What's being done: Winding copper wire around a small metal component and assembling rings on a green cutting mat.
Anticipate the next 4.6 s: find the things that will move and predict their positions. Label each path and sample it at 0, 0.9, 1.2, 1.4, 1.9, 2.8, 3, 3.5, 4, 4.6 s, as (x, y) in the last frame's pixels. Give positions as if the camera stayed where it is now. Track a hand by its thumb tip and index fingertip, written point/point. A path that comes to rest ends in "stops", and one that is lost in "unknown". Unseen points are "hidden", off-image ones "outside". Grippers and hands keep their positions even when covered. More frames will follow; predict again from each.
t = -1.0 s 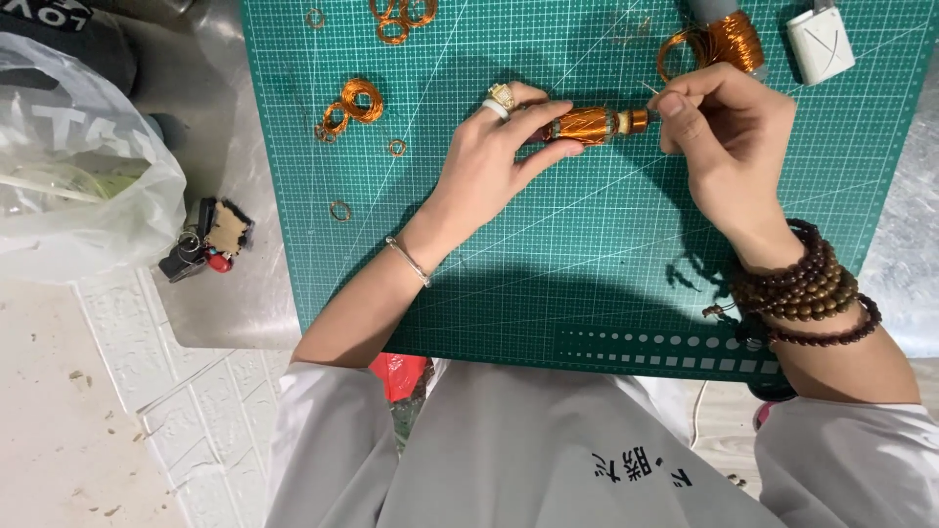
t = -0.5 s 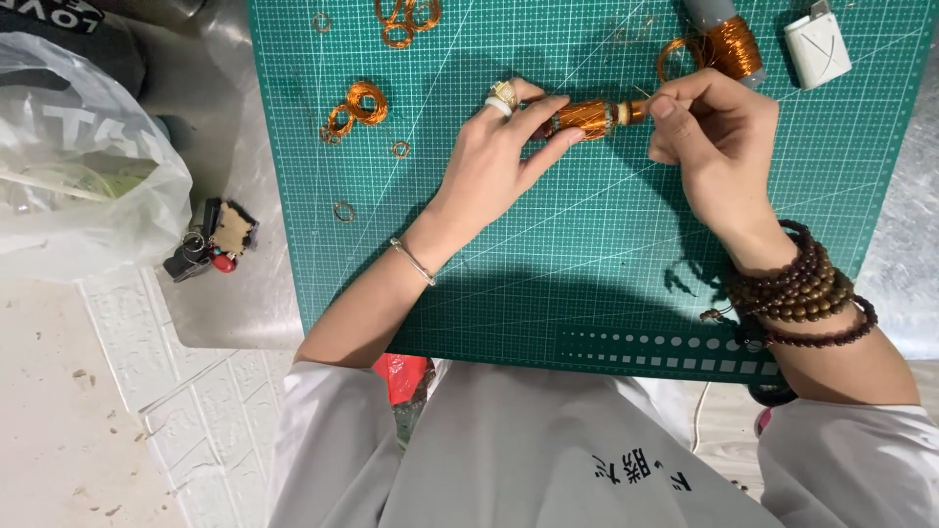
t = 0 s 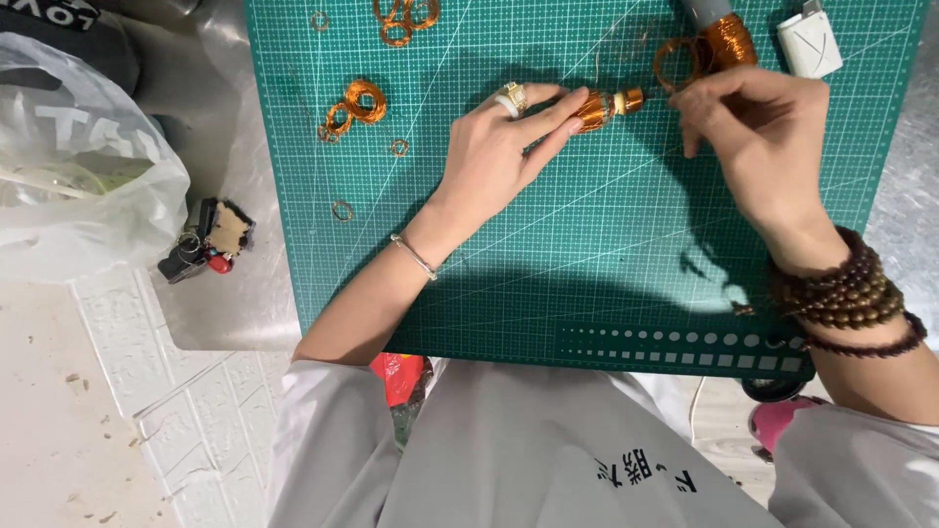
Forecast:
left hand: (573, 122)/(583, 95) (574, 126)/(582, 96) (573, 126)/(583, 96) (573, 126)/(583, 96) (573, 129)/(583, 96) (570, 135)/(577, 110) (571, 133)/(578, 107) (569, 130)/(579, 105) (569, 144)/(577, 102) (568, 143)/(580, 97)
right hand: (686, 87)/(675, 110) (638, 120)/(640, 136) (627, 120)/(630, 127) (625, 114)/(629, 117) (626, 115)/(632, 112) (629, 114)/(623, 118) (629, 111)/(628, 120) (614, 114)/(616, 126) (626, 107)/(621, 117) (622, 107)/(619, 111)

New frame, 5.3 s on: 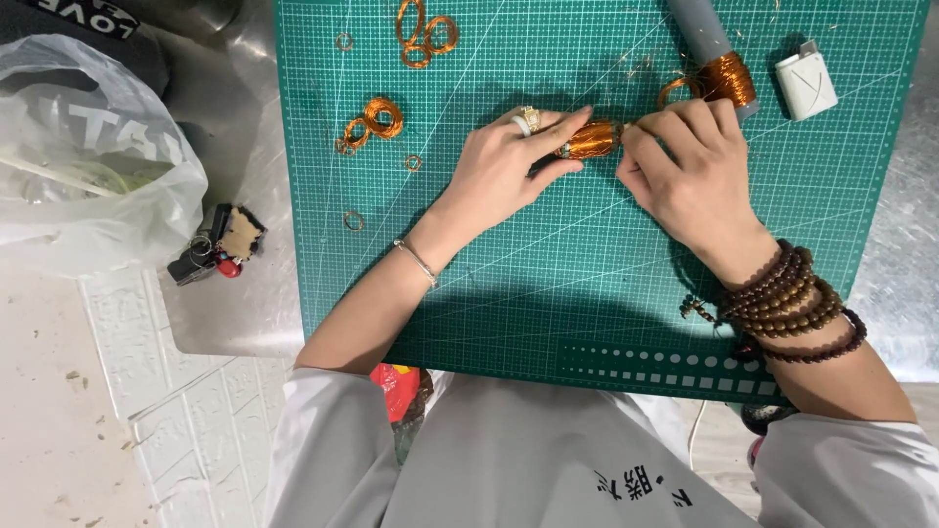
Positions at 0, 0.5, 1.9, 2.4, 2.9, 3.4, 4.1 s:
right hand: (627, 129)/(627, 141) (624, 133)/(630, 140) (648, 173)/(627, 162) (632, 152)/(629, 155) (636, 151)/(640, 159) (634, 150)/(634, 153) (630, 151)/(627, 149)

